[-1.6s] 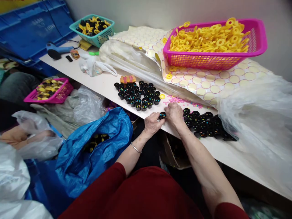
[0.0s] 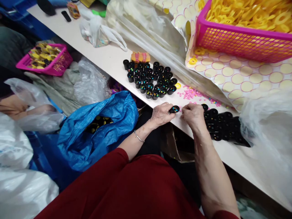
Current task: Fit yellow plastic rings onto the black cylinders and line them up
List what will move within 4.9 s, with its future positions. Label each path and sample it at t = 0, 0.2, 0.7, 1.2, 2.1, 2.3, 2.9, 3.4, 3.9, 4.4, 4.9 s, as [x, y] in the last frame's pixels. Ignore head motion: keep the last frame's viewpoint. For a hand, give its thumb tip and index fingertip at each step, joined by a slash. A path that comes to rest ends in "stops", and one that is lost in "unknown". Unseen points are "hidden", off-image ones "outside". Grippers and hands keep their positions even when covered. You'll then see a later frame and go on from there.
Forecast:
black cylinder with colored beads: [175, 109] [175, 109] [174, 110] [173, 110] [172, 109] [173, 108] [173, 108] [176, 114] [181, 113] stops
left hand: [173, 112]/[172, 112] [174, 112]/[172, 112] [173, 112]/[172, 111] [173, 112]/[171, 112] [172, 112]/[171, 111] [172, 111]/[170, 111] [175, 112]/[171, 111] [178, 118]/[176, 115] [181, 116]/[178, 114] [178, 117]/[178, 115] [187, 120]/[180, 114]
right hand: [184, 110]/[180, 110] [181, 111]/[178, 111] [178, 108]/[175, 109] [177, 108]/[174, 109] [175, 104]/[179, 106] [184, 102]/[183, 106] [181, 106]/[178, 106] [218, 150]/[218, 147] [196, 105]/[191, 106] [209, 92]/[203, 93] [189, 86]/[182, 84]

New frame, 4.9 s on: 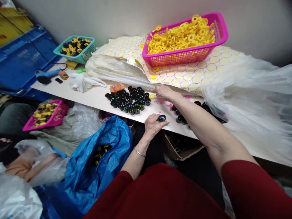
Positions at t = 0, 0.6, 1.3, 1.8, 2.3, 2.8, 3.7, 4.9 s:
black cylinder with colored beads: [162, 118] [162, 119] [161, 120] [158, 121] [160, 121] [161, 121] [179, 142] [199, 179]
yellow plastic ring: [152, 96] [159, 95] [167, 121] [160, 119] [161, 117] [161, 120] [180, 141] [200, 179]
left hand: [169, 122]/[163, 119] [165, 121]/[162, 120] [163, 123]/[161, 122] [161, 122]/[161, 123] [162, 115]/[160, 117] [161, 115]/[160, 118] [184, 150]/[181, 138] [199, 183]/[202, 177]
right hand: [158, 96]/[155, 96] [163, 97]/[160, 97] [168, 123]/[168, 122] [160, 121]/[160, 119] [161, 119]/[160, 120] [162, 116]/[161, 116] [190, 142]/[183, 140] [204, 188]/[187, 165]

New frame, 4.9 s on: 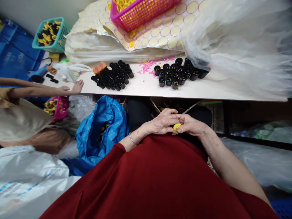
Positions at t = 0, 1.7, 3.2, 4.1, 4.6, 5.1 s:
black cylinder with colored beads: [176, 128] hidden [163, 115] [165, 113] stops
yellow plastic ring: [177, 127] [163, 112] stops
left hand: [177, 131]/[181, 127] [168, 118]/[164, 111] [167, 120]/[166, 110] [164, 118]/[164, 106] [165, 118]/[165, 109] [125, 86]/[121, 84]
right hand: [177, 132]/[166, 120] [157, 110]/[153, 108] [161, 108]/[158, 109] [157, 106]/[154, 107] [155, 110]/[154, 107] [167, 110]/[165, 107]

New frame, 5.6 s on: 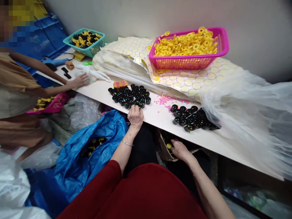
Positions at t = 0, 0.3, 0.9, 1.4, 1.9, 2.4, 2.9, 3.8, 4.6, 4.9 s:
black cylinder with colored beads: [144, 112] [147, 113] [150, 114] [153, 117] [151, 116] [151, 116] [154, 113] stops
handful of yellow plastic rings: hidden hidden hidden hidden hidden hidden hidden hidden [208, 19] [251, 73]
left hand: [140, 108]/[138, 107] [147, 114]/[145, 108] [153, 116]/[151, 111] [155, 119]/[155, 114] [154, 118]/[155, 114] [153, 116]/[154, 113] [157, 115]/[154, 110] [155, 113]/[156, 110] [157, 113]/[156, 110] [158, 113]/[156, 109]
right hand: [173, 148]/[169, 143] [169, 144]/[169, 148] [158, 112]/[157, 112] [155, 113]/[153, 114] [154, 115]/[152, 117] [154, 113]/[151, 115] [197, 90]/[196, 88] [182, 64]/[183, 59] [201, 28]/[202, 24] [242, 79]/[254, 68]

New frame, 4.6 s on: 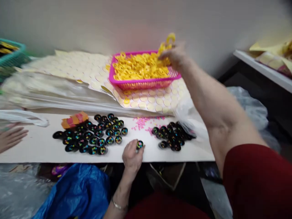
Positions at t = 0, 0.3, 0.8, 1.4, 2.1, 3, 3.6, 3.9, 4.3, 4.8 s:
black cylinder with colored beads: [140, 145] [140, 145] [139, 146] [139, 147] [198, 172] [197, 169] [202, 171] [168, 163] [143, 154] [143, 159]
handful of yellow plastic rings: [165, 50] [220, 104] [202, 136] [202, 138] [206, 141] stops
yellow plastic ring: hidden hidden hidden hidden hidden [228, 149] [225, 154] [233, 159] [152, 161] [145, 155]
left hand: [142, 145]/[138, 141] [143, 146]/[139, 141] [145, 146]/[140, 142] [147, 148]/[139, 142] [206, 179]/[199, 168] [204, 175]/[199, 167] [209, 179]/[205, 169] [175, 167]/[170, 159] [148, 157]/[147, 151] [145, 161]/[147, 156]
right hand: [161, 57]/[160, 52] [216, 110]/[220, 100] [199, 138]/[201, 131] [212, 141]/[205, 132] [230, 152]/[225, 149] [231, 154]/[226, 148] [224, 157]/[222, 151] [227, 162]/[230, 155] [155, 165]/[151, 159] [147, 160]/[144, 157]

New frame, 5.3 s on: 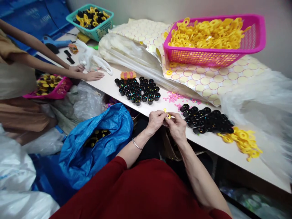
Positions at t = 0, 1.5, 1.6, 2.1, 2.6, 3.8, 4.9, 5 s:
black cylinder with colored beads: [167, 117] [167, 133] [171, 141] [191, 164] [190, 175] [183, 156] hidden hidden
yellow plastic ring: [167, 116] [170, 132] [176, 141] [194, 162] [193, 176] [187, 157] hidden hidden
left hand: [168, 113]/[167, 116] [174, 138]/[173, 129] [179, 148]/[179, 139] [198, 169]/[197, 157] [193, 186]/[196, 173] [184, 166]/[187, 150] [163, 95]/[156, 93] [162, 95]/[157, 93]
right hand: [166, 116]/[167, 114] [173, 133]/[173, 131] [176, 144]/[175, 137] [194, 167]/[193, 156] [201, 183]/[189, 165] [182, 159]/[181, 147] [249, 153]/[252, 148] unknown

